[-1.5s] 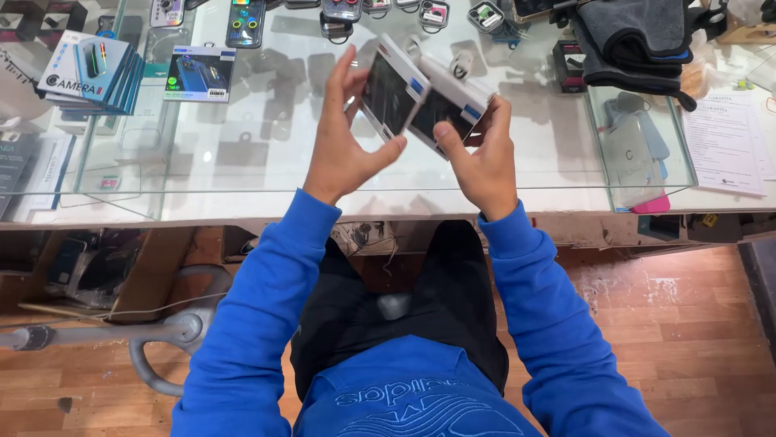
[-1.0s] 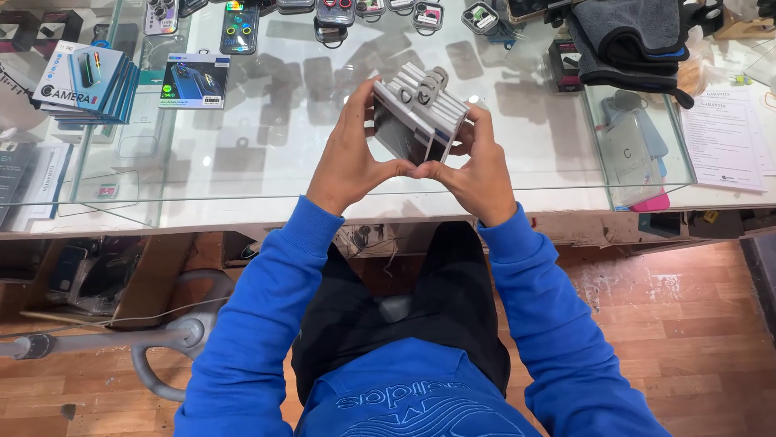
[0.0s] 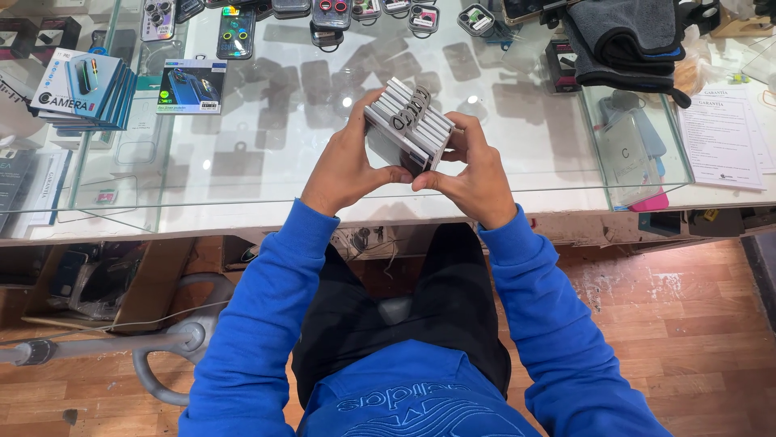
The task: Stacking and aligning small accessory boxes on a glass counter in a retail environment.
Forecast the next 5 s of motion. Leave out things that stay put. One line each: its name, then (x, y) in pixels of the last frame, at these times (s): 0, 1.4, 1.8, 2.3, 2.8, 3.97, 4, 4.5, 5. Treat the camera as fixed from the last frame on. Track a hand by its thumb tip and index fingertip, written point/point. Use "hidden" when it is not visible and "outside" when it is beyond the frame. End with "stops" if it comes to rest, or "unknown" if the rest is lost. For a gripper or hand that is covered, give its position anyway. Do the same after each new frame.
stack of white accessory boxes with hang tabs: (412, 120) (410, 125) (414, 129) (401, 145) (407, 140) (412, 136) (410, 139) (424, 130) (453, 107)
white accessory box with shiny blue phone picture: (192, 86) (192, 86) (192, 86) (192, 86) (192, 86) (192, 86) (192, 86) (214, 89) (393, 104)
left hand: (418, 179)/(385, 89) (418, 175)/(384, 96) (423, 187)/(385, 97) (373, 132)/(386, 99) (394, 112)/(398, 107) (249, 110)/(198, 84) (252, 109)/(197, 83) (233, 106)/(164, 70) (400, 140)/(361, 80)
right hand: (408, 184)/(441, 122) (403, 172)/(442, 115) (415, 164)/(448, 112) (410, 175)/(425, 124) (400, 171)/(430, 125) (412, 171)/(427, 107) (412, 171)/(427, 108) (413, 157)/(437, 97) (431, 124)/(472, 74)

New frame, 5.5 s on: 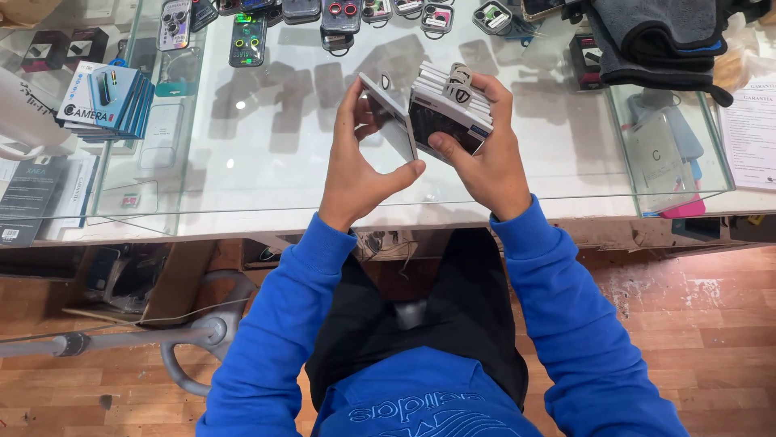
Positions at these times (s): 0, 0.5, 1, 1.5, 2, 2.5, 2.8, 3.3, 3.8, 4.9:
stack of white accessory boxes with hang tabs: (450, 109) (432, 106) (431, 124) (423, 132) (426, 126) (421, 125) (420, 132) (420, 135) (422, 136) (411, 143)
white accessory box with shiny blue phone picture: (389, 119) (417, 140) (428, 144) hidden hidden hidden hidden hidden hidden hidden
left hand: (421, 163)/(360, 80) (448, 180)/(387, 88) (408, 165)/(385, 90) (409, 118)/(400, 97) (407, 113)/(410, 103) (395, 101)/(396, 94) (388, 122)/(397, 108) (388, 131)/(396, 115) (383, 126)/(397, 111) (392, 134)/(396, 122)
right hand: (433, 138)/(470, 80) (461, 155)/(449, 86) (408, 164)/(446, 101) (410, 170)/(450, 73) (441, 116)/(446, 92) (462, 99)/(436, 91) (459, 114)/(435, 102) (451, 120)/(438, 106) (454, 131)/(436, 108) (441, 136)/(431, 112)

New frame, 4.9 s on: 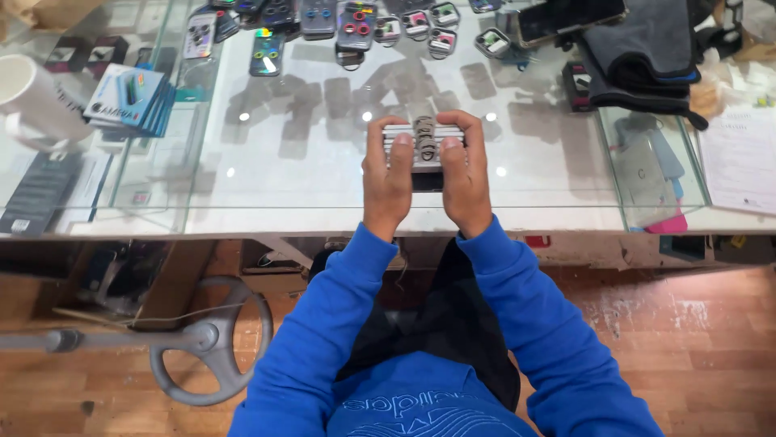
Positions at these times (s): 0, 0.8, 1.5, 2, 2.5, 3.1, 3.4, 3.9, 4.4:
stack of white accessory boxes with hang tabs: (424, 148) (422, 93) (405, 64) (410, 63) (410, 65) (410, 71) (410, 71) (397, 40) (421, 44)
left hand: (409, 138)/(411, 129) (402, 56)/(393, 58) (409, 92)/(403, 46) (374, 85)/(401, 14) (406, 109)/(411, 28) (411, 100)/(414, 31) (411, 105)/(412, 24) (408, 58)/(374, 27) (395, 90)/(399, 16)
right hand: (453, 142)/(443, 122) (402, 121)/(419, 56) (407, 105)/(417, 39) (405, 106)/(418, 47) (404, 107)/(414, 43) (411, 109)/(418, 45) (411, 109)/(419, 47) (400, 71)/outside (438, 65)/(423, 27)

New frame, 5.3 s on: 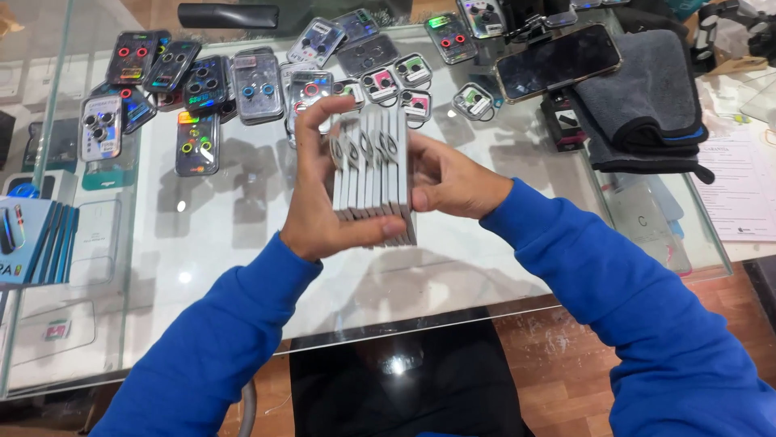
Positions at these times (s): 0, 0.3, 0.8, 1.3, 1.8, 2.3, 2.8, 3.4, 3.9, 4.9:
stack of white accessory boxes with hang tabs: (370, 170) (355, 161) (381, 168) (386, 163) (386, 165) (390, 168) (399, 167) (399, 163) (397, 157) (399, 138)
left hand: (394, 228)/(338, 100) (395, 205)/(335, 94) (408, 219)/(353, 91) (403, 218)/(355, 87) (403, 220)/(360, 92) (405, 223)/(360, 92) (407, 223)/(365, 94) (405, 225)/(377, 106) (406, 217)/(365, 158) (406, 196)/(372, 151)
right hand: (407, 202)/(376, 127) (401, 183)/(401, 105) (418, 199)/(389, 127) (401, 213)/(390, 134) (396, 219)/(402, 101) (388, 224)/(394, 121) (390, 227)/(394, 124) (387, 229)/(401, 117) (387, 212)/(410, 109) (370, 187)/(417, 104)

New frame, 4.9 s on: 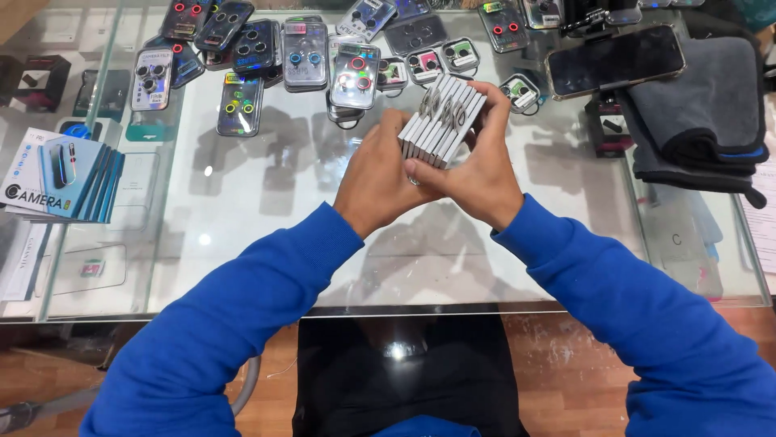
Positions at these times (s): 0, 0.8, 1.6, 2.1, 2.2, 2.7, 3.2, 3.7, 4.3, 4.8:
stack of white accessory boxes with hang tabs: (441, 121) (429, 140) (415, 144) (417, 143) (416, 142) (415, 140) (415, 140) (416, 142) (422, 139) (424, 143)
left hand: (439, 182)/(410, 132) (402, 186)/(404, 120) (396, 124)/(401, 108) (401, 128)/(401, 104) (401, 127)/(399, 100) (401, 122)/(403, 110) (398, 120)/(401, 123) (393, 119)/(399, 126) (449, 189)/(405, 123) (443, 196)/(409, 120)
right hand: (408, 167)/(464, 88) (429, 182)/(447, 106) (411, 185)/(431, 119) (446, 130)/(432, 112) (447, 130)/(439, 105) (446, 130)/(424, 98) (446, 130)/(426, 116) (446, 129)/(427, 117) (462, 123)/(438, 112) (464, 123)/(442, 112)

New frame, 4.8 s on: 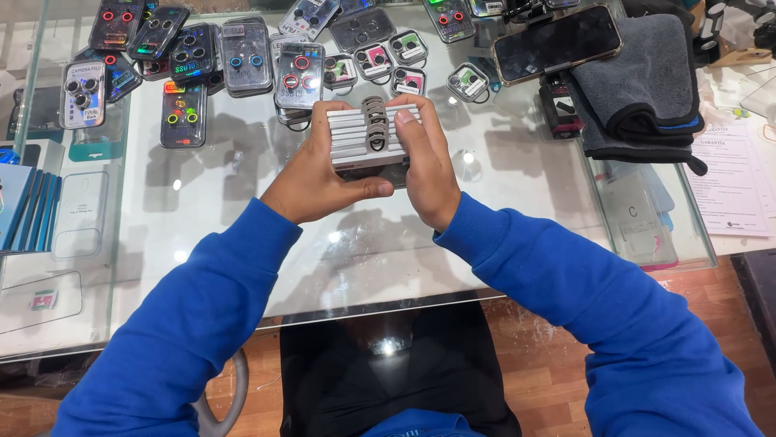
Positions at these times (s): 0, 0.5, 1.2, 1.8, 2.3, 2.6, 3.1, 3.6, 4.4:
stack of white accessory boxes with hang tabs: (372, 138) (371, 140) (370, 141) (371, 141) (371, 142) (370, 142) (357, 138) (337, 129) (411, 61)
left hand: (397, 190)/(355, 116) (397, 188)/(354, 118) (395, 186)/(348, 125) (394, 190)/(348, 128) (394, 192)/(348, 129) (393, 189)/(349, 129) (376, 176)/(342, 115) (357, 160)/(329, 103) (362, 155)/(308, 65)
right hand: (407, 115)/(388, 106) (404, 122)/(385, 110) (405, 124)/(389, 111) (406, 125)/(392, 110) (402, 130)/(388, 113) (401, 128)/(387, 111) (395, 132)/(368, 94) (369, 172)/(361, 105) (410, 126)/(445, 51)

